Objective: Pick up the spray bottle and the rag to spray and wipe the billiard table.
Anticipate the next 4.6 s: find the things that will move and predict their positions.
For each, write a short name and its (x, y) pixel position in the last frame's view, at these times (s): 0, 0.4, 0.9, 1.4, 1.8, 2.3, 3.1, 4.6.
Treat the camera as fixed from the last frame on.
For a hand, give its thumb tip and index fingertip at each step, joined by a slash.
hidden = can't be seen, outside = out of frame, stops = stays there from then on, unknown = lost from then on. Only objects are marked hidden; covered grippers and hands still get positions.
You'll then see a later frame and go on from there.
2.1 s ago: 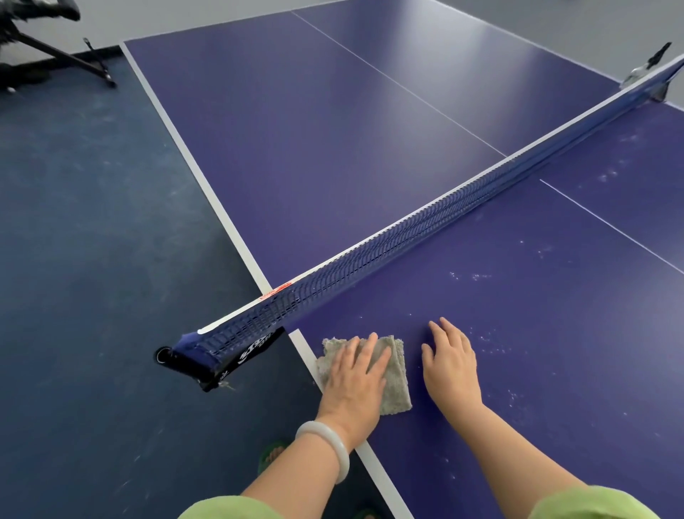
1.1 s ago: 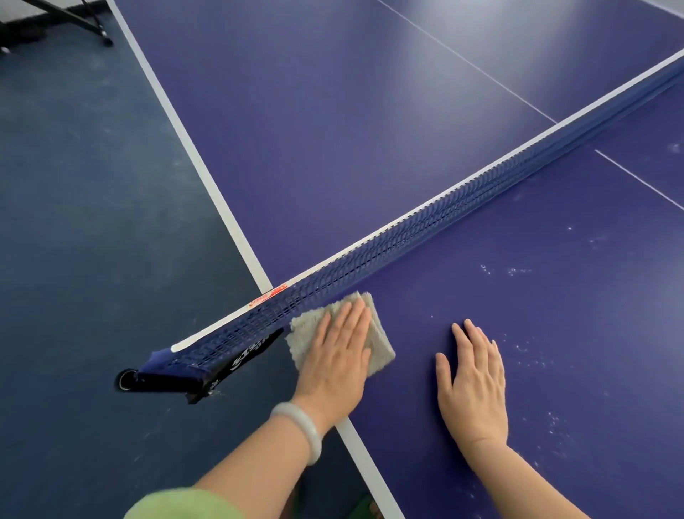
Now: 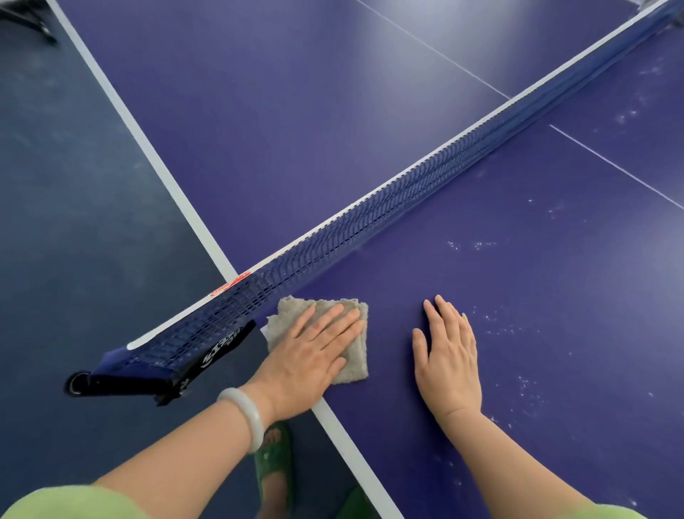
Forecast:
grey cleaning rag: (318, 340) (374, 255) (305, 306) (300, 323) (326, 346) (383, 379) (430, 460) (381, 306)
left hand: (339, 354)/(354, 318) (391, 260)/(395, 227) (327, 312)/(327, 277) (319, 330)/(316, 291) (353, 358)/(348, 315) (403, 404)/(419, 360) (453, 501)/(470, 443) (408, 322)/(411, 283)
right hand: (419, 330)/(431, 302) (418, 329)/(431, 301) (419, 330)/(431, 302) (418, 330)/(431, 302) (459, 387)/(474, 357) (510, 513)/(542, 488) outside outside

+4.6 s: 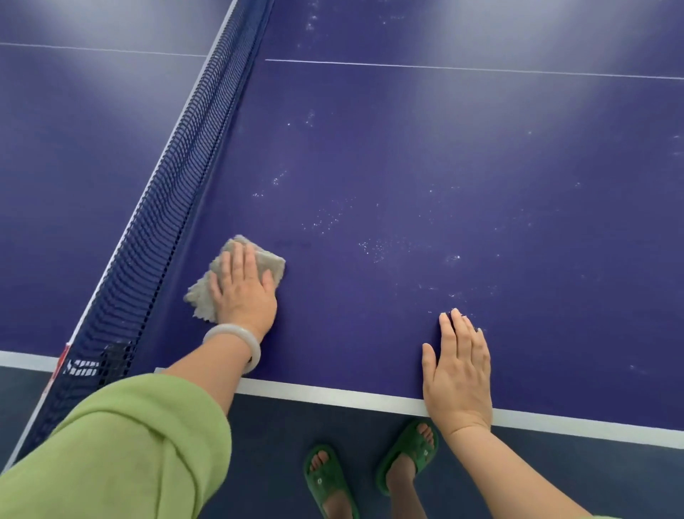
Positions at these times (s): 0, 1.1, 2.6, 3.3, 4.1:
grey cleaning rag: (235, 279) (355, 309) (509, 328) (412, 294) (496, 327)
left hand: (263, 273)/(243, 245) (377, 324)/(387, 286) (359, 325)/(334, 284) stops
right hand: (431, 345)/(449, 320) (430, 345)/(448, 319) (489, 332)/(506, 299) (396, 301)/(401, 266) (475, 335)/(490, 300)

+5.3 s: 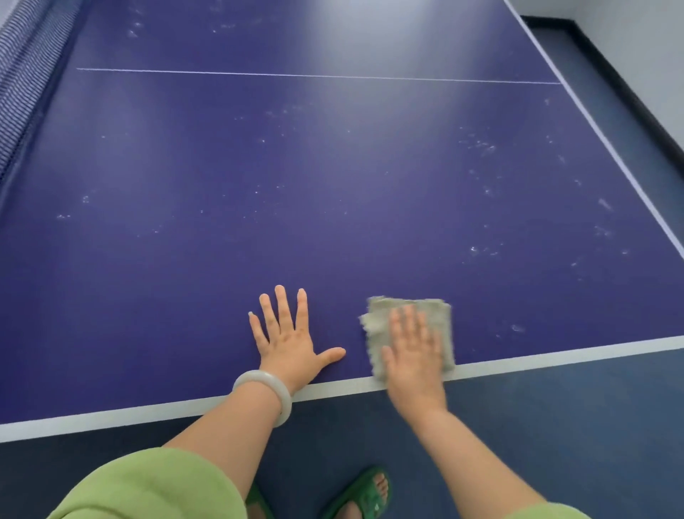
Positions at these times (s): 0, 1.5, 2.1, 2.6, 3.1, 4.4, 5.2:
grey cleaning rag: (408, 337) (483, 299) (513, 339) (483, 337) (491, 327) (577, 305) outside
left hand: (345, 345)/(297, 290) (345, 347)/(298, 289) (344, 346)/(299, 290) (442, 303)/(400, 259) (445, 308)/(399, 261) (519, 301)/(470, 251) (563, 298)/(488, 253)
right hand: (391, 341)/(402, 308) (464, 301)/(475, 276) (489, 341)/(506, 315) (467, 346)/(469, 311) (477, 337)/(477, 303) (568, 321)/(554, 291) (683, 297)/(667, 275)

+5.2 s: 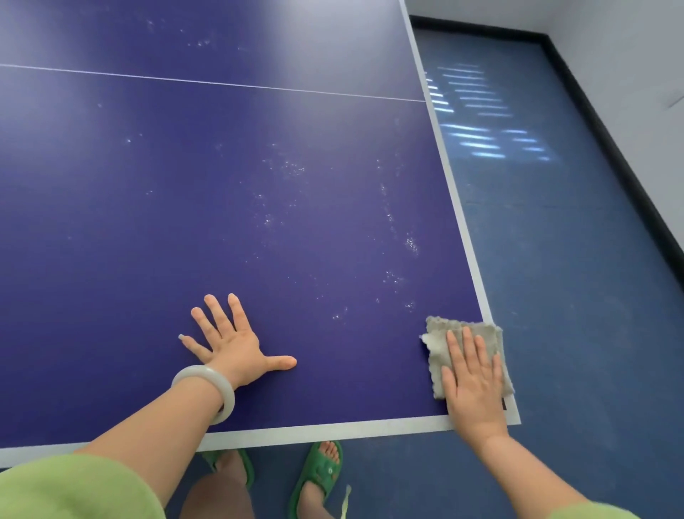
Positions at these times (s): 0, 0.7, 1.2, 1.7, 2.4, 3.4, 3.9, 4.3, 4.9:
grey cleaning rag: (467, 358) (454, 289) (445, 256) (408, 269) (452, 294) (375, 270) (328, 280) (296, 296) (234, 267)
left hand: (301, 359)/(226, 297) (301, 359)/(226, 297) (301, 359)/(223, 296) (299, 358)/(222, 295) (299, 360)/(226, 297) (297, 361)/(227, 297) (289, 353)/(227, 291) (234, 339)/(160, 284) (235, 337)/(157, 285)
right hand: (450, 367)/(454, 335) (433, 288)/(452, 265) (426, 260)/(438, 235) (393, 278)/(396, 247) (433, 297)/(452, 273) (355, 278)/(366, 249) (312, 291)/(316, 257) (275, 310)/(282, 273) (218, 283)/(217, 248)

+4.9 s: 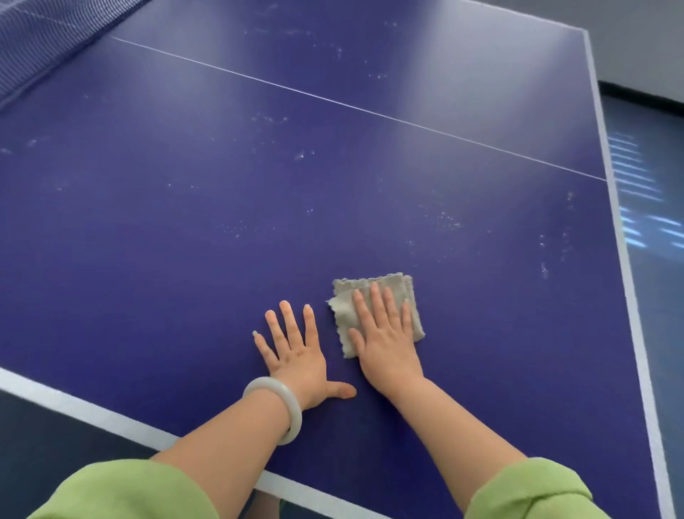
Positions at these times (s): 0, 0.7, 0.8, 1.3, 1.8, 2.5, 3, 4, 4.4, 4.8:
grey cleaning rag: (376, 314) (375, 276) (442, 278) (350, 329) (354, 326) (560, 340) (552, 268) (576, 187) (494, 192) (512, 213)
left hand: (359, 389)/(301, 308) (361, 386)/(298, 307) (360, 386)/(299, 307) (302, 380)/(266, 289) (303, 380)/(269, 289) (457, 276)/(407, 248) (449, 278)/(402, 257) (458, 265)/(403, 261) (460, 265)/(404, 261) (451, 276)/(403, 260)
right hand: (356, 325)/(364, 288) (359, 285)/(366, 252) (417, 275)/(439, 253) (324, 339)/(343, 305) (334, 336)/(341, 300) (536, 343)/(553, 311) (532, 272)/(537, 243) (552, 183)/(566, 172) (478, 199)/(476, 177) (495, 213)/(503, 193)

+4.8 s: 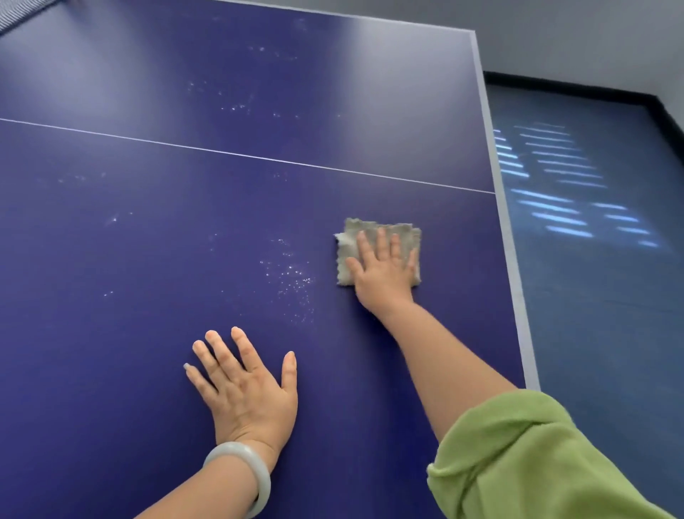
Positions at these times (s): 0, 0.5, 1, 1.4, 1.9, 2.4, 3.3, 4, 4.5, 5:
grey cleaning rag: (378, 254) (417, 297) (432, 339) (461, 445) (478, 409) (394, 355) (352, 256) (314, 265) (302, 335) (316, 271)
left hand: (288, 358)/(233, 341) (287, 356)/(231, 334) (286, 356)/(230, 332) (286, 356)/(231, 335) (286, 355)/(231, 333) (201, 355)/(168, 324) (189, 338)/(153, 319) (191, 339)/(152, 322) (195, 342)/(154, 323) (189, 339)/(152, 318)
right hand: (354, 257)/(366, 230) (390, 307)/(403, 271) (401, 351)/(413, 311) (431, 463)/(442, 407) (444, 409)/(470, 373) (367, 365)/(384, 326) (329, 263)/(341, 234) (297, 281)/(298, 249) (286, 359)/(287, 312) (294, 287)/(303, 252)

